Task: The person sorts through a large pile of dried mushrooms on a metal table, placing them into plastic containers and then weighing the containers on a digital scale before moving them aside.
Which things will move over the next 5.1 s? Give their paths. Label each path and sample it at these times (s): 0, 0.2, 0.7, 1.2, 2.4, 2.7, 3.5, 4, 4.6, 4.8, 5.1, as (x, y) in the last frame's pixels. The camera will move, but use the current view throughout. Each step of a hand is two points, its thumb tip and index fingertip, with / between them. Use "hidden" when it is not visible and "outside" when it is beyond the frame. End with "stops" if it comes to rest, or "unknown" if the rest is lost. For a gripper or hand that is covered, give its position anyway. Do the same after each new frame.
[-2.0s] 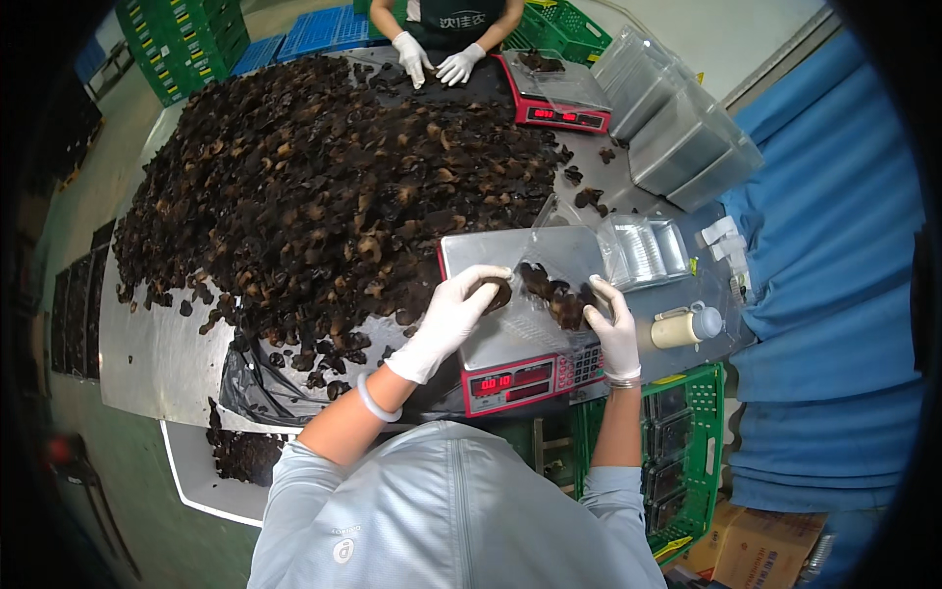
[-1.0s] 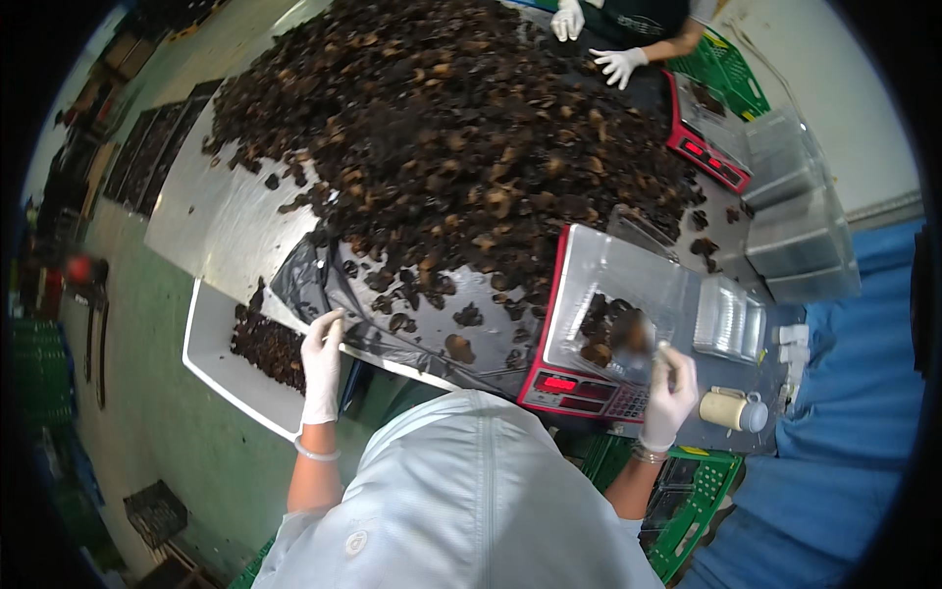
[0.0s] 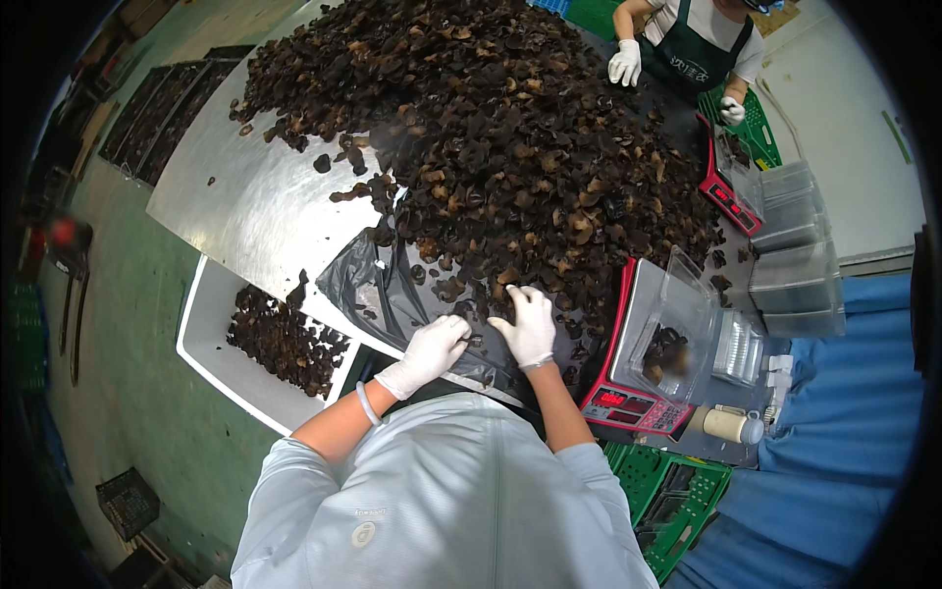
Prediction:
handful of dark mushrooms: hidden hidden hidden (543, 319) (506, 342) (513, 353) (693, 363) (689, 357) hidden hidden hidden
handful of dark mushrooms: hidden hidden hidden hidden (442, 289) (450, 295) (665, 328) (676, 360) hidden hidden hidden
left hand: (463, 344)/(465, 336) (449, 334)/(455, 319) (473, 320)/(477, 311) (408, 289)/(412, 285) (439, 298)/(437, 282) (444, 303)/(446, 286) (672, 326)/(673, 327) (681, 346)/(686, 331) (545, 358)/(541, 346) (493, 355)/(498, 325) (423, 331)/(419, 328)
right hand: (498, 319)/(515, 292) (502, 332)/(512, 320) (499, 313)/(501, 287) (530, 321)/(536, 310) (496, 350)/(505, 320) (503, 359)/(503, 351) (682, 359)/(702, 340) (705, 346)/(697, 343) (708, 363)/(710, 360) (636, 346)/(639, 339) (501, 315)/(507, 289)

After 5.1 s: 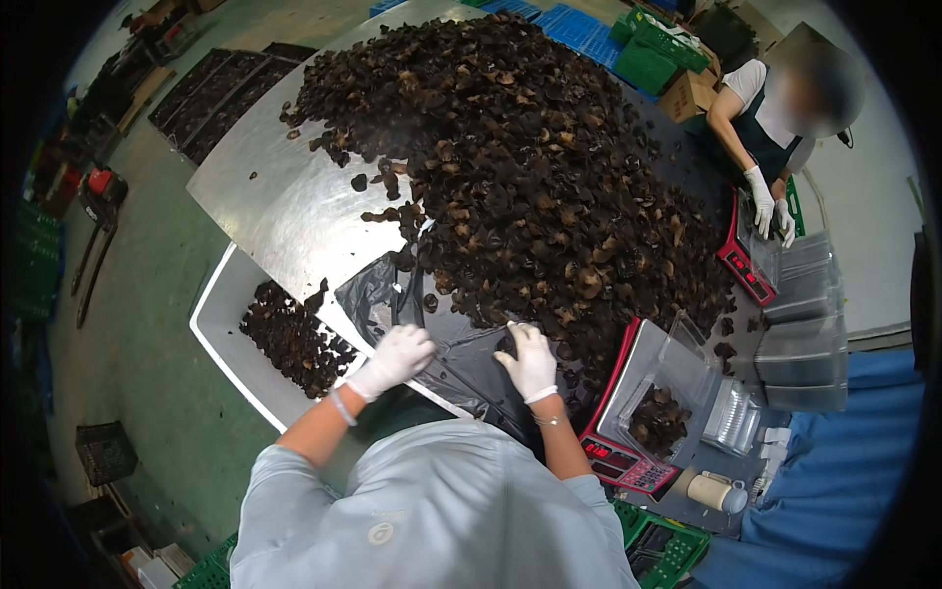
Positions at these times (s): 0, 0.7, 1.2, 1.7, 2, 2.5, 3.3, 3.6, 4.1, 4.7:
clump of dark mushrooms: hidden (490, 284) (526, 373) (535, 359) (536, 355) (505, 345) (492, 348) (507, 345) (497, 349) (498, 346)
dried mushroom piece: hidden hidden hidden (431, 287) (262, 274) hidden hidden hidden hidden hidden
left hand: (426, 356)/(423, 352) (456, 270)/(450, 260) (445, 318)/(444, 306) (420, 277)/(420, 269) (259, 274)/(254, 262) (487, 348)/(493, 327) (488, 358)/(496, 336) (487, 356)/(500, 328) (487, 351)/(497, 335) (387, 286)/(392, 275)
right hand: (502, 354)/(512, 330) (492, 306)/(487, 274) (521, 380)/(528, 355) (562, 358)/(541, 335) (555, 353)/(541, 334) (516, 346)/(505, 354) (510, 345)/(497, 345) (522, 347)/(507, 336) (513, 346)/(504, 341) (509, 351)/(508, 338)

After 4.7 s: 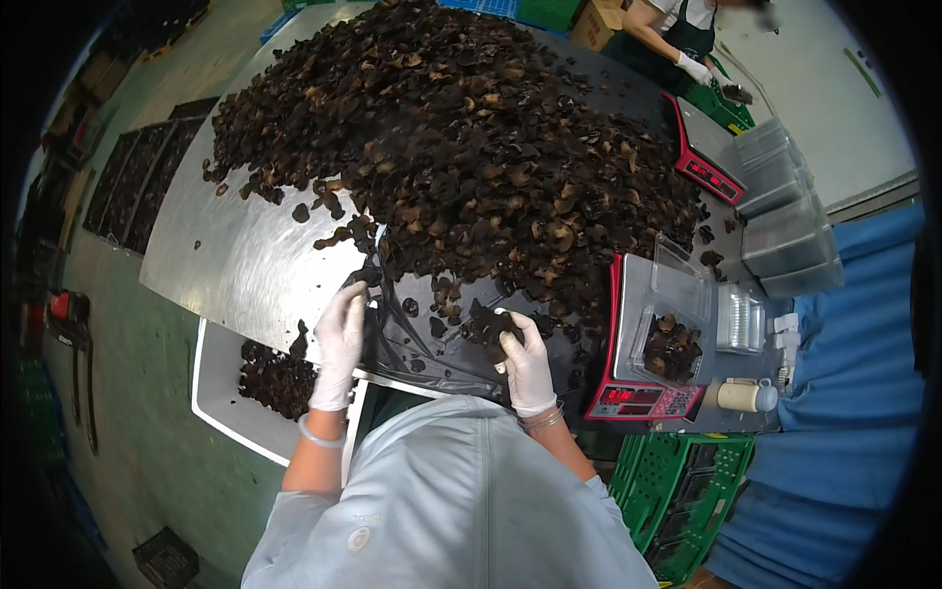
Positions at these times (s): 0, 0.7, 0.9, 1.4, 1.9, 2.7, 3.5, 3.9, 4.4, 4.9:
clear plastic clamshell container: (674, 327) (674, 327) (674, 327) (674, 327) (674, 327) (674, 327) (674, 327) (674, 327) (663, 347) (657, 355)
clump of dark mushrooms: (495, 328) (568, 339) (678, 332) hidden hidden hidden hidden hidden hidden hidden
small bunch of brown mushrooms: hidden hidden hidden (531, 332) (523, 340) (564, 340) (687, 349) hidden hidden hidden
left hand: (365, 305)/(368, 292) (437, 324)/(437, 325) (443, 321)/(445, 323) (472, 349)/(482, 330) (490, 324)/(498, 324) (544, 351)/(549, 327) (304, 350)/(313, 330) (568, 328)/(567, 313) (614, 354)/(610, 340) (609, 360)/(612, 353)
right hand: (506, 330)/(501, 317) (577, 347)/(580, 330) (674, 338)/(688, 318) (567, 352)/(569, 341) (543, 335)/(534, 321) (586, 334)/(565, 312) (681, 348)/(692, 334) (717, 319)/(721, 305) (677, 381)/(679, 375) (657, 397)/(655, 389)

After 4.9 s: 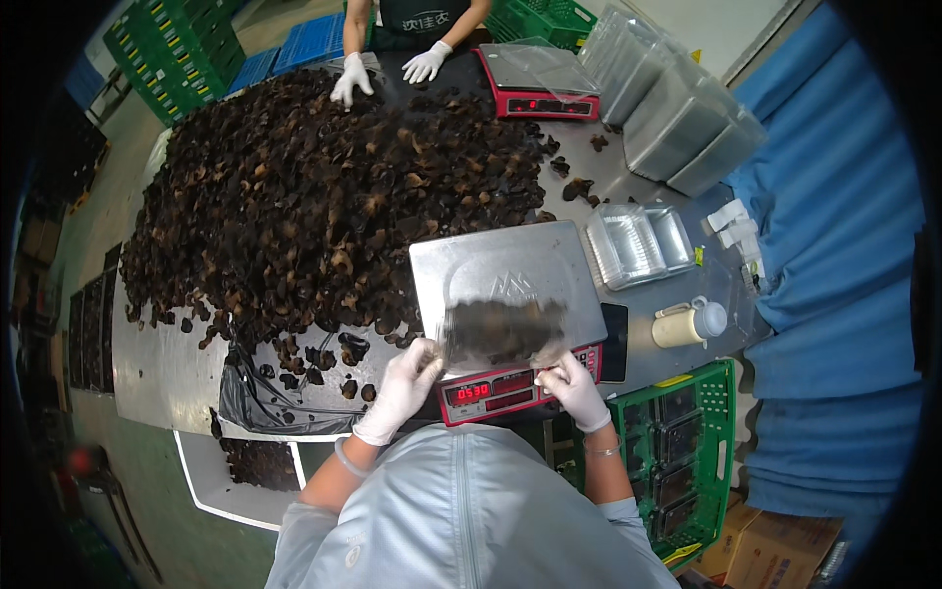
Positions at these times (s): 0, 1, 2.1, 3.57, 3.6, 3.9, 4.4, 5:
clear plastic clamshell container: (502, 333) (655, 454) hidden hidden hidden hidden hidden hidden
clear plastic clamshell container: (640, 243) (640, 243) (642, 248) (501, 299) stops
left hand: (440, 359)/(436, 352) (522, 358)/(532, 330) (355, 414)/(353, 398) (249, 361)/(230, 338) (259, 348)/(241, 321) (311, 368)/(308, 355) (325, 383)/(321, 358) (333, 399)/(306, 348)
right hand: (542, 374)/(541, 364) (673, 459)/(682, 460) (643, 263)/(654, 264) (318, 324)/(304, 304) (314, 315)/(296, 289) (360, 373)/(338, 364) (337, 374)/(325, 345) (361, 406)/(354, 347)

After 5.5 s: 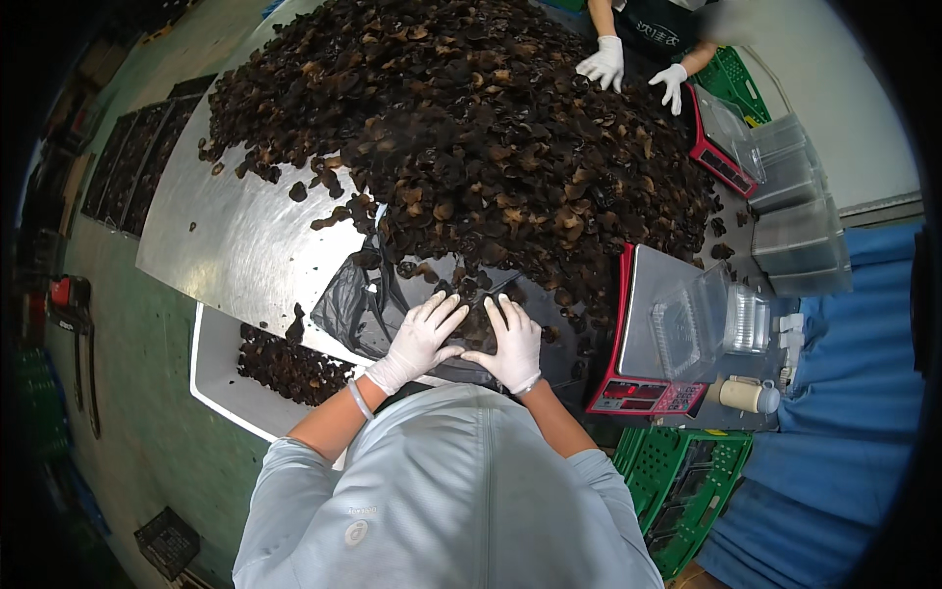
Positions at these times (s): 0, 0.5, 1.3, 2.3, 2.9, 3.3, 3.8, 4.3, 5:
handful of brown mushrooms: (465, 324) (458, 313) (619, 285) (664, 323) (664, 323) (664, 323) (664, 323) hidden hidden
handful of dark mushrooms: (487, 328) (490, 320) (691, 337) (672, 345) (672, 345) (672, 345) (672, 345) hidden hidden
dried mushroom piece: hidden hidden hidden hidden hidden hidden (682, 352) (634, 346) (231, 337)
left hand: (458, 351)/(465, 310) (445, 326)/(454, 306) (625, 257)/(647, 265) (485, 309)/(491, 299) (361, 317)/(371, 304) (365, 294)/(377, 287) (358, 303)/(371, 299) (476, 336)/(488, 321) (233, 347)/(248, 333)
right hand: (468, 351)/(488, 303) (496, 326)/(495, 307) (716, 331)/(708, 315) (708, 309)/(715, 293) (694, 347)/(699, 336) (697, 348)/(701, 342) (681, 363)/(687, 354) (633, 356)/(638, 356) (536, 324)/(533, 323)

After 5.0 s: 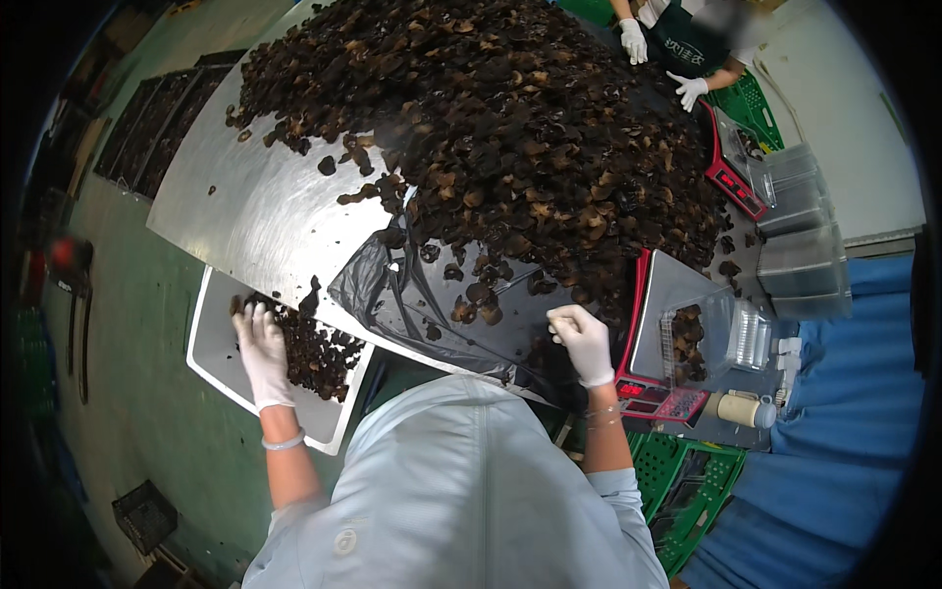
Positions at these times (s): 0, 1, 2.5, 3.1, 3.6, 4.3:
left hand: (240, 316)/(256, 305) (437, 301)/(434, 281) (492, 293)/(497, 257) (362, 306)/(352, 279) (441, 310)/(440, 288) (489, 264)/(489, 250)
right hand: (552, 317)/(548, 316) (500, 240)/(495, 228) (502, 292)/(498, 276) (491, 255)/(486, 224) (549, 309)/(548, 294) (526, 275)/(534, 250)

